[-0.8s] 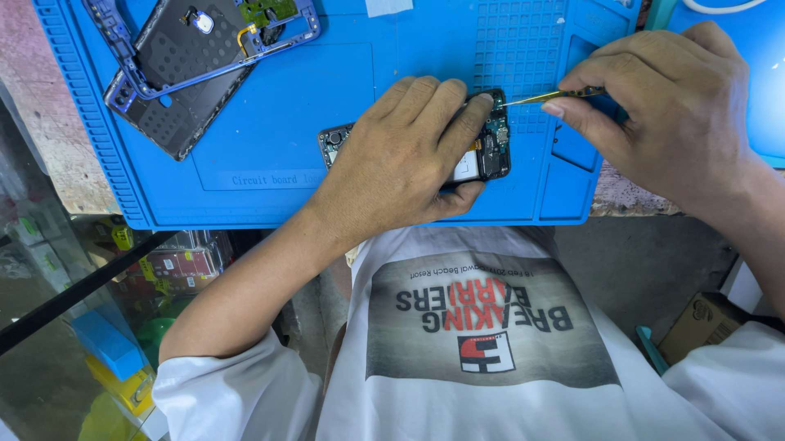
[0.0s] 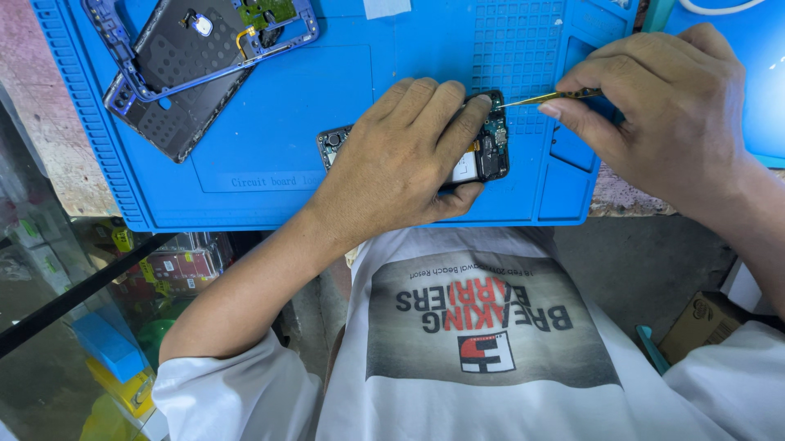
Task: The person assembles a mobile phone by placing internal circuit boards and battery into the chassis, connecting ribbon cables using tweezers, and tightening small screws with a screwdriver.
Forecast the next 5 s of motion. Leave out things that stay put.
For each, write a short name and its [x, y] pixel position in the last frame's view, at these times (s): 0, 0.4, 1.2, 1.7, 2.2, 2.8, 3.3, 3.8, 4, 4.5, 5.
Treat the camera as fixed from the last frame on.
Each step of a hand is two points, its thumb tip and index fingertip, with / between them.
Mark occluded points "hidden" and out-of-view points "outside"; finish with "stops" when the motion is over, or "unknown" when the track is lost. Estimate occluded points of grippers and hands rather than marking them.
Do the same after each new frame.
gold metal tweezers: [567, 94] [563, 99] [569, 110] [568, 112] [567, 112] [565, 113] [562, 111] [566, 112] [580, 118] [534, 6] [544, 16]
left hand: [472, 184]/[479, 103] [473, 185]/[483, 101] [469, 182]/[489, 128] [467, 180]/[488, 125] [467, 179]/[487, 123] [466, 178]/[487, 121] [465, 178]/[485, 123] [467, 176]/[486, 123] [468, 179]/[495, 110] [380, 213]/[374, 123] [378, 212]/[363, 120]
right hand: [557, 114]/[584, 101] [552, 118]/[575, 101] [551, 127]/[584, 111] [544, 126]/[578, 111] [545, 130]/[577, 112] [548, 132]/[578, 113] [545, 127]/[575, 109] [552, 131]/[581, 117] [565, 133]/[595, 117] [558, 47]/[547, 29] [490, 201]/[487, 145]

